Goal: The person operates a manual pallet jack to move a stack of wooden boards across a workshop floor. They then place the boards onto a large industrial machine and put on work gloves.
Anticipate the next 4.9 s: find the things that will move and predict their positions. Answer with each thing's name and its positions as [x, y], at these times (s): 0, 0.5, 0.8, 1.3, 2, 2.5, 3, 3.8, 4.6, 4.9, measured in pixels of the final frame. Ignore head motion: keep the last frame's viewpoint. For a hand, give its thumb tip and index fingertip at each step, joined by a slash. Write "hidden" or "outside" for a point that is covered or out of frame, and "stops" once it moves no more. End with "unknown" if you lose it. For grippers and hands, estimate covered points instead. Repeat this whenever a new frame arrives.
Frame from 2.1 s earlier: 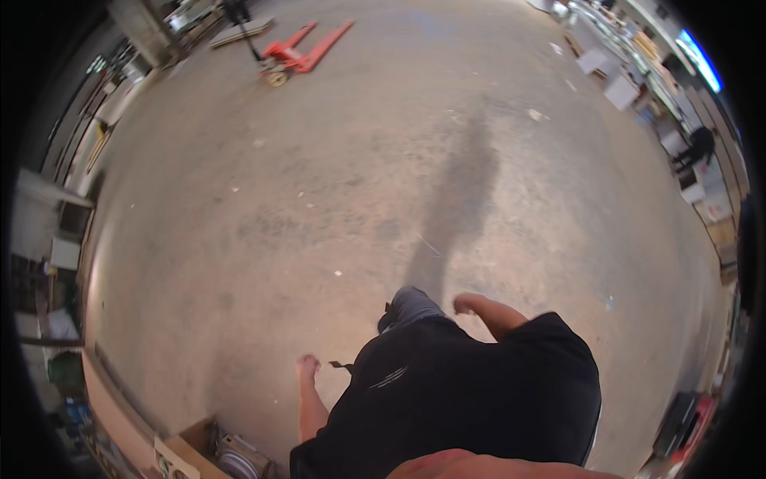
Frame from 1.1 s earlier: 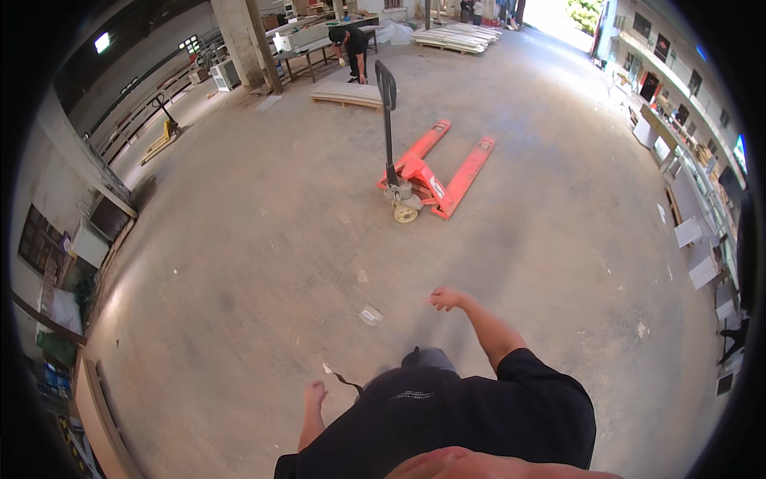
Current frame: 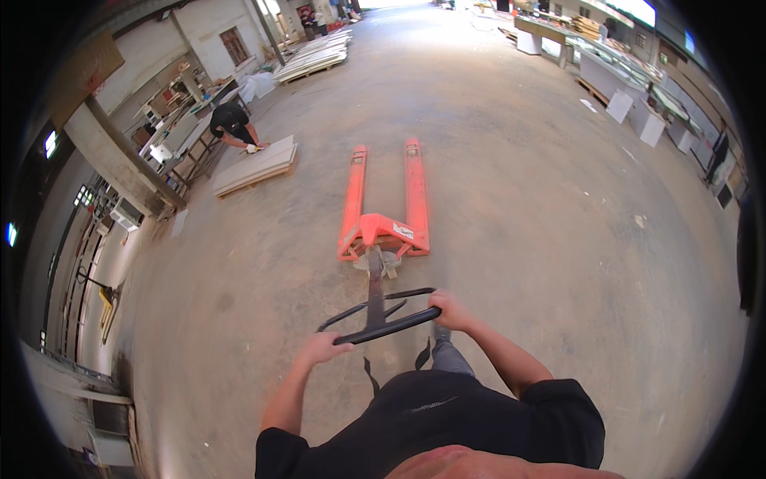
red manual pallet jack: [382, 232] [387, 249] [448, 268] [524, 300] [607, 336] [636, 362] [676, 371] [704, 332] [723, 309] [730, 297]
left hand: [353, 350]/[341, 337] [377, 358]/[368, 360] [535, 389]/[528, 385] [630, 394]/[627, 391] [686, 368]/[682, 365] [695, 384]/[691, 385] [720, 362]/[717, 367] [729, 336]/[728, 338] unknown
right hand: [430, 315]/[431, 309] [546, 414]/[549, 407] outside outside [673, 451]/[670, 452] unknown

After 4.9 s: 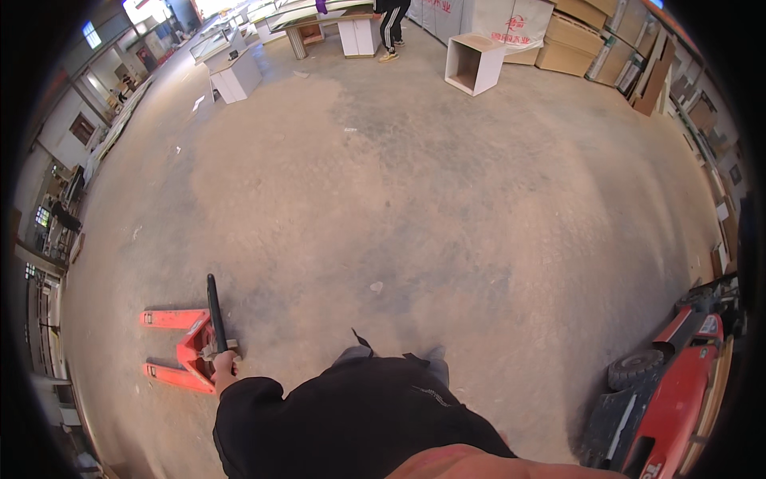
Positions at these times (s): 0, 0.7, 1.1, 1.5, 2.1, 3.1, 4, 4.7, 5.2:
red manual pallet jack: [193, 351] [179, 243] [179, 114] [195, 58] [163, 35] [224, 40] [183, 62] [158, 84] [143, 95]
left hand: [234, 354]/[233, 358] [294, 281]/[290, 290] [299, 167]/[282, 184] [75, 160]/[59, 156] [58, 125]/[52, 124] [176, 61]/[175, 61] [185, 54]/[182, 52] [160, 73]/[155, 72] [140, 89]/[137, 87]
right hand: [484, 430]/[488, 433] [420, 177]/[415, 179] [256, 97]/[256, 97] [181, 30]/[188, 40] outside [264, 10]/[263, 17] [198, 38]/[197, 44] [148, 84]/[146, 84] [113, 124]/[117, 125]

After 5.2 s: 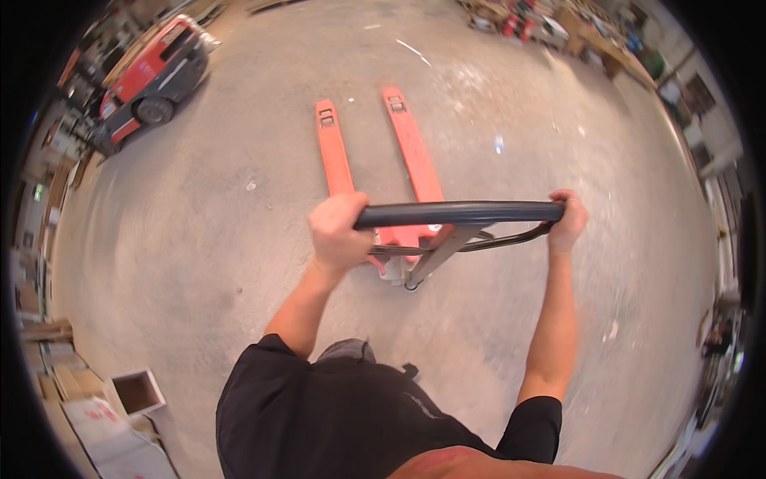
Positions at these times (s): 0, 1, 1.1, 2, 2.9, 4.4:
red manual pallet jack: [401, 234] [386, 32] [382, 21] outside outside outside
left hand: [366, 206]/[369, 199] [316, 2]/[313, 4] outside outside outside outside
right hand: [572, 194]/[552, 196] outside outside outside outside outside

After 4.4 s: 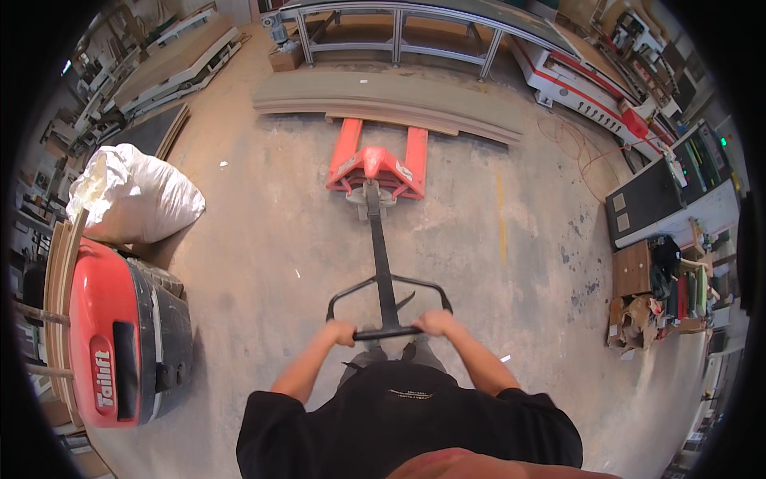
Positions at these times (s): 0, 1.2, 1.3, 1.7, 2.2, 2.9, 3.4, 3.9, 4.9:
red manual pallet jack: [376, 164] [356, 158] [352, 167] [346, 167] [389, 165] [396, 182] [424, 208] [489, 282] [578, 447]
stack of long wooden boards: [388, 98] [388, 98] [388, 98] [388, 98] [411, 105] [416, 124] [452, 154] [523, 219] [606, 423]
left hand: [351, 342]/[350, 337] [358, 301]/[355, 296] [358, 310]/[355, 304] [353, 295]/[351, 288] [342, 324]/[339, 312] [329, 271]/[327, 265] [389, 328]/[389, 323] [437, 385]/[432, 377] [576, 472]/[575, 471]
right hand: [413, 323]/[425, 326] [430, 257]/[440, 263] [427, 267]/[437, 271] [422, 268]/[433, 274] [399, 301]/[412, 305] [394, 260]/[405, 264] [450, 304]/[454, 303] [500, 345]/[504, 337] [611, 424]/[612, 419]

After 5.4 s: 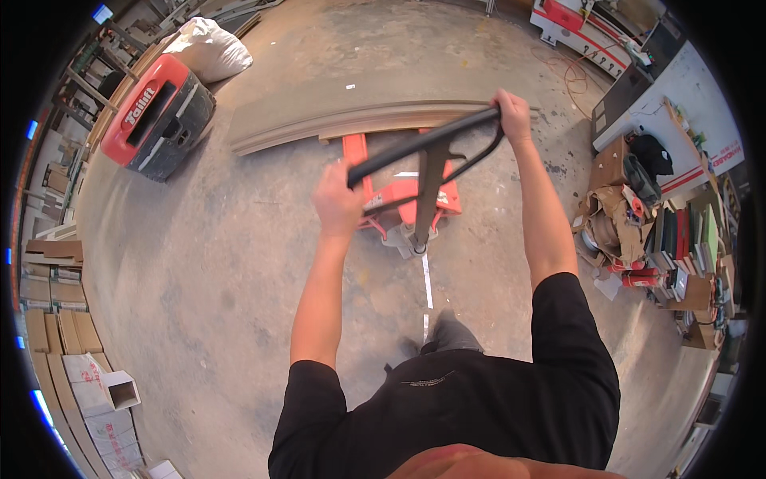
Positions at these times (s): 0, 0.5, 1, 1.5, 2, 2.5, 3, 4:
red manual pallet jack: [405, 195] [519, 219] [507, 266] [420, 268] [379, 379] [398, 309] [427, 206] [393, 66]
stack of long wooden boards: [371, 105] [445, 129] [423, 167] [375, 183] [313, 266] [306, 230] [329, 148] [313, 65]
left hand: [363, 189]/[359, 176] [385, 338]/[378, 339] [378, 237]/[377, 229] [398, 271]/[397, 266] [360, 353]/[347, 355] [391, 326]/[381, 332] [386, 198]/[382, 198] [443, 182]/[437, 194]
right hand: [506, 99]/[501, 114] [589, 318]/[569, 325] [472, 444]/[466, 431] [486, 461]/[486, 442] outside/[490, 468] [580, 357]/[568, 346] [529, 107]/[521, 119] [475, 121]/[479, 122]

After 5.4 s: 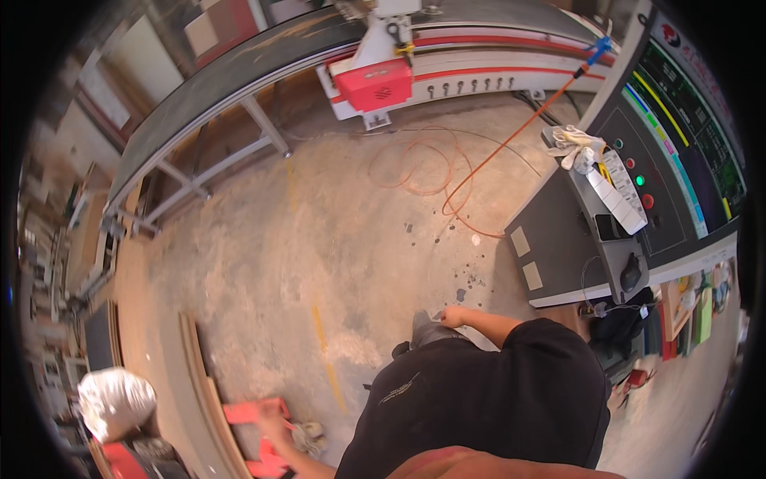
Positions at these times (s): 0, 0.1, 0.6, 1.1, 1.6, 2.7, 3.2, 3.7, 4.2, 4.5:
left hand: [271, 409]/[265, 404] [314, 384]/[313, 380] [295, 296]/[298, 298] [401, 97]/[400, 104] [446, 109]/[443, 113] [548, 33]/[546, 32] [554, 35]/[549, 32] [549, 35]/[547, 35] [547, 35]/[546, 35] [547, 41]/[547, 43]
right hand: [441, 324]/[443, 323] [439, 308]/[443, 307] [457, 169]/[459, 171] [483, 203]/[484, 208] [526, 140]/[524, 144] [614, 92]/[613, 94] [611, 58]/[610, 58] [601, 53]/[603, 55] [599, 49]/[602, 52] [594, 48]/[596, 51]

